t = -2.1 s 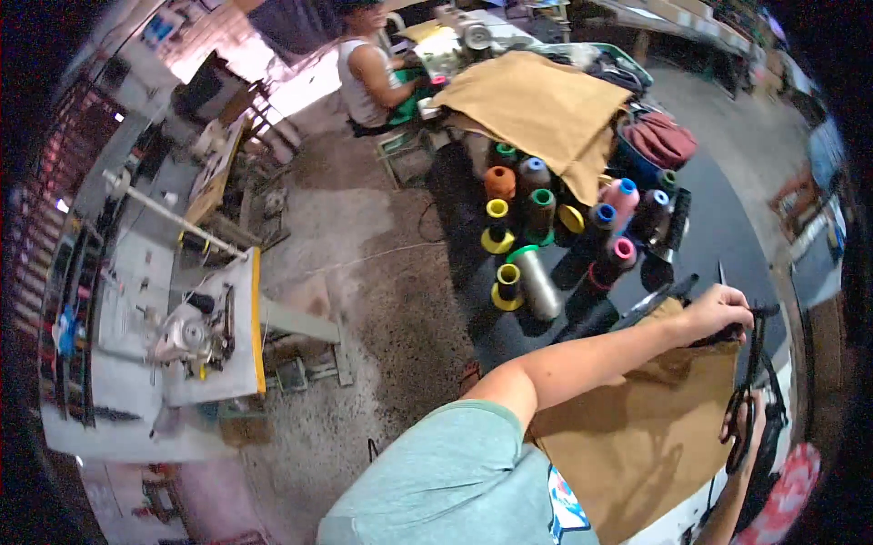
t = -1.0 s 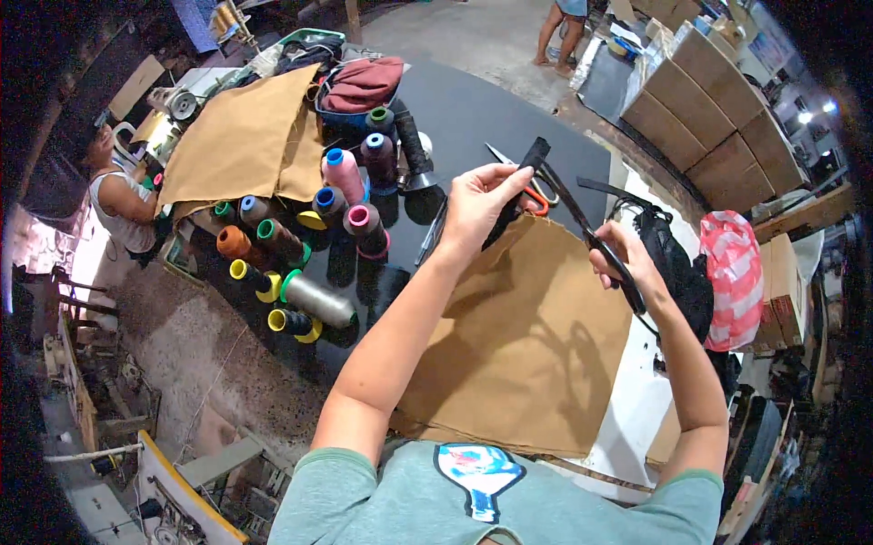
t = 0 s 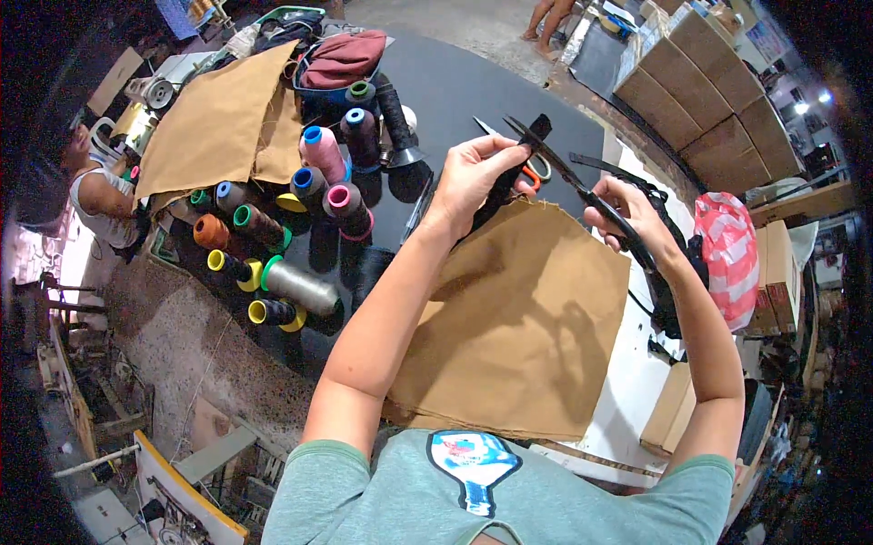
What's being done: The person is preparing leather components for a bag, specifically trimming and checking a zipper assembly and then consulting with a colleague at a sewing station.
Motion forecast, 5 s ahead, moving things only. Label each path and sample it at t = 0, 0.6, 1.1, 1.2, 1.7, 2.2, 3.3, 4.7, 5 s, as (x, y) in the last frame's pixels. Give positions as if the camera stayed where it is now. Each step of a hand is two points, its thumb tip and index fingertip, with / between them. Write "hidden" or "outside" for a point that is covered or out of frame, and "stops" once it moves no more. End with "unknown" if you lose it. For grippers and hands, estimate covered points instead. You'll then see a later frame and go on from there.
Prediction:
large black scissors: (584, 192) (589, 193) (597, 194) (600, 194) (606, 202) (601, 200) stops
tan fabric panel with black zipper: (509, 324) (511, 323) (517, 316) (518, 315) stops
right hand: (582, 213)/(596, 213) (587, 215)/(599, 212) (589, 219)/(602, 213) (591, 219)/(603, 217) (589, 225)/(602, 217) (586, 224)/(599, 219) (585, 222)/(602, 215) (577, 239)/(609, 244) (574, 236)/(606, 239)

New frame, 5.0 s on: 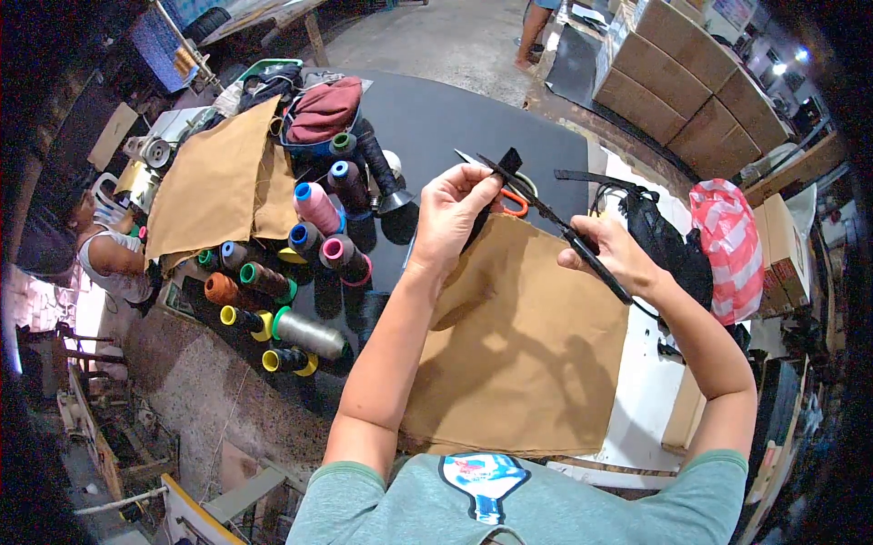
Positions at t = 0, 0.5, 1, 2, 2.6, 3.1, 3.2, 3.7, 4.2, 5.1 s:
large black scissors: (561, 226) (552, 216) (573, 204) (543, 203) stops
tan fabric panel with black zipper: (516, 341) (514, 340) (514, 338) (511, 351) (495, 348) (503, 343) (501, 343) (490, 346) (490, 343) (509, 349)
small black zipper scrap: hidden (471, 142) (471, 142) (471, 142) (471, 142) (471, 142) (471, 142) (471, 142) (494, 219) (491, 253)
left hand: (499, 182)/(501, 181) (502, 186)/(504, 186) (477, 178)/(475, 165) (476, 201)/(472, 187) (474, 197)/(472, 188) (489, 199)/(485, 188) (488, 196)/(485, 187) (546, 337)/(555, 314) (542, 343)/(551, 321) (500, 242)/(516, 238)
right hand: (555, 260)/(592, 256) (551, 250)/(587, 247) (568, 217)/(595, 228) (539, 209)/(530, 194) (508, 209)/(502, 199) (531, 171)/(541, 183) (526, 173)/(537, 183) (530, 188)/(533, 181) (501, 221)/(503, 210) (563, 227)/(578, 233)

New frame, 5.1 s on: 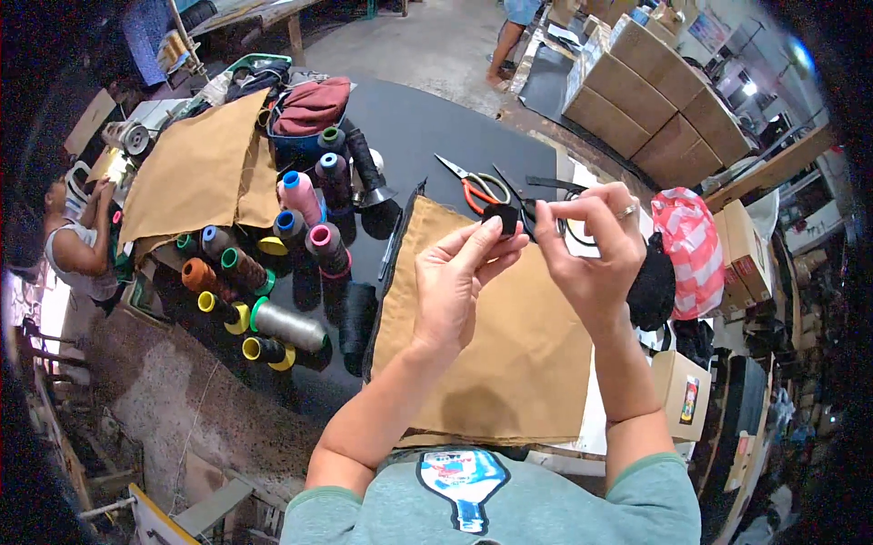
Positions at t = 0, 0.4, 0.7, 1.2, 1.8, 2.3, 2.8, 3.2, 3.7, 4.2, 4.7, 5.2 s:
tan fabric panel with black zipper: (488, 341) (488, 341) (488, 341) (488, 341) (488, 341) (488, 341) (488, 341) (476, 314) (482, 332) (481, 354) (471, 331) (469, 336)
small black zipper scrap: (501, 218) (514, 230) (525, 229) (548, 227) (586, 202) (612, 262) (523, 170) (467, 143) (454, 151) stops
left hand: (492, 224)/(505, 222) (512, 241)/(526, 234) (514, 233)/(536, 231) (468, 205)/(548, 229) (478, 187)/(587, 211) (597, 255)/(611, 260) (464, 264)/(452, 242) (421, 270)/(393, 234) (446, 297)/(452, 279) (452, 328)/(462, 309) (436, 295)/(422, 257) (444, 277)/(433, 254)
right hand: (550, 210)/(564, 214) (547, 223)/(561, 233) (556, 223)/(570, 234) (568, 221)/(584, 228) (616, 201)/(628, 206) (626, 257)/(633, 246) (528, 174)/(528, 178) (470, 141)/(472, 144) (497, 195)/(490, 193) (432, 221)/(434, 214) (464, 210)/(459, 207) (503, 247)/(504, 226)

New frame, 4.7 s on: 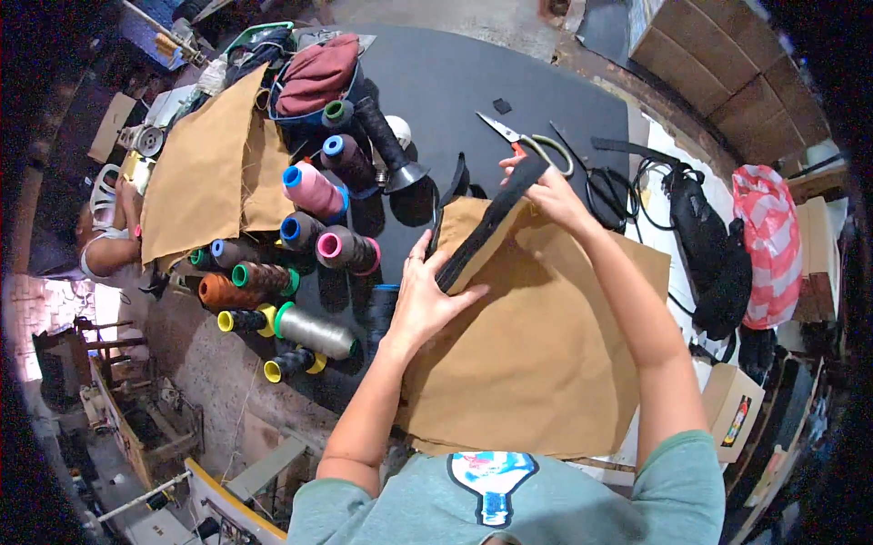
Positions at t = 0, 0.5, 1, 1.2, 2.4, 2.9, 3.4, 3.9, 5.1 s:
tan fabric panel with black zipper: (518, 334) (512, 353) (509, 371) (517, 356) (510, 328) (506, 332) (508, 331) (512, 329) (523, 313)
left hand: (479, 293)/(463, 247) (485, 286)/(471, 257) (520, 205)/(509, 198) (547, 180)/(548, 178) (526, 151)/(533, 151) (530, 153)/(537, 150) (531, 155)/(535, 149) (532, 163)/(537, 155) (487, 142)/(496, 143)
right hand: (517, 181)/(512, 175) (562, 242)/(564, 215) (575, 194)/(544, 190) (572, 191)/(552, 190) (553, 140)/(559, 139) stops

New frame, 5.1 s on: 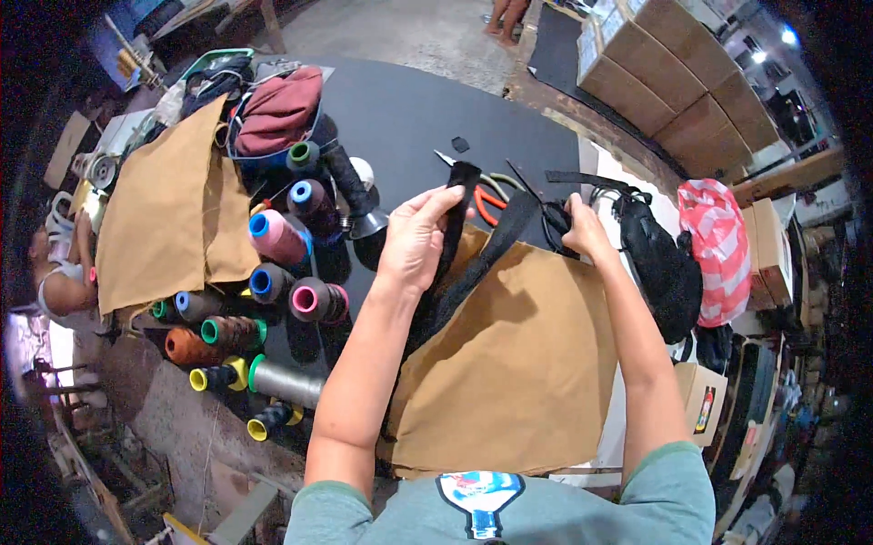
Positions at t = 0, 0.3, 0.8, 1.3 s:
large black scissors: (547, 211) (560, 211) (591, 226) (573, 258)
left hand: (453, 191)/(461, 191) (474, 196)/(480, 197) (471, 192)/(478, 194) (478, 195)/(486, 197)
right hand: (569, 233)/(572, 212) (582, 230)/(588, 211) (598, 274)/(585, 250) (578, 296)/(586, 284)

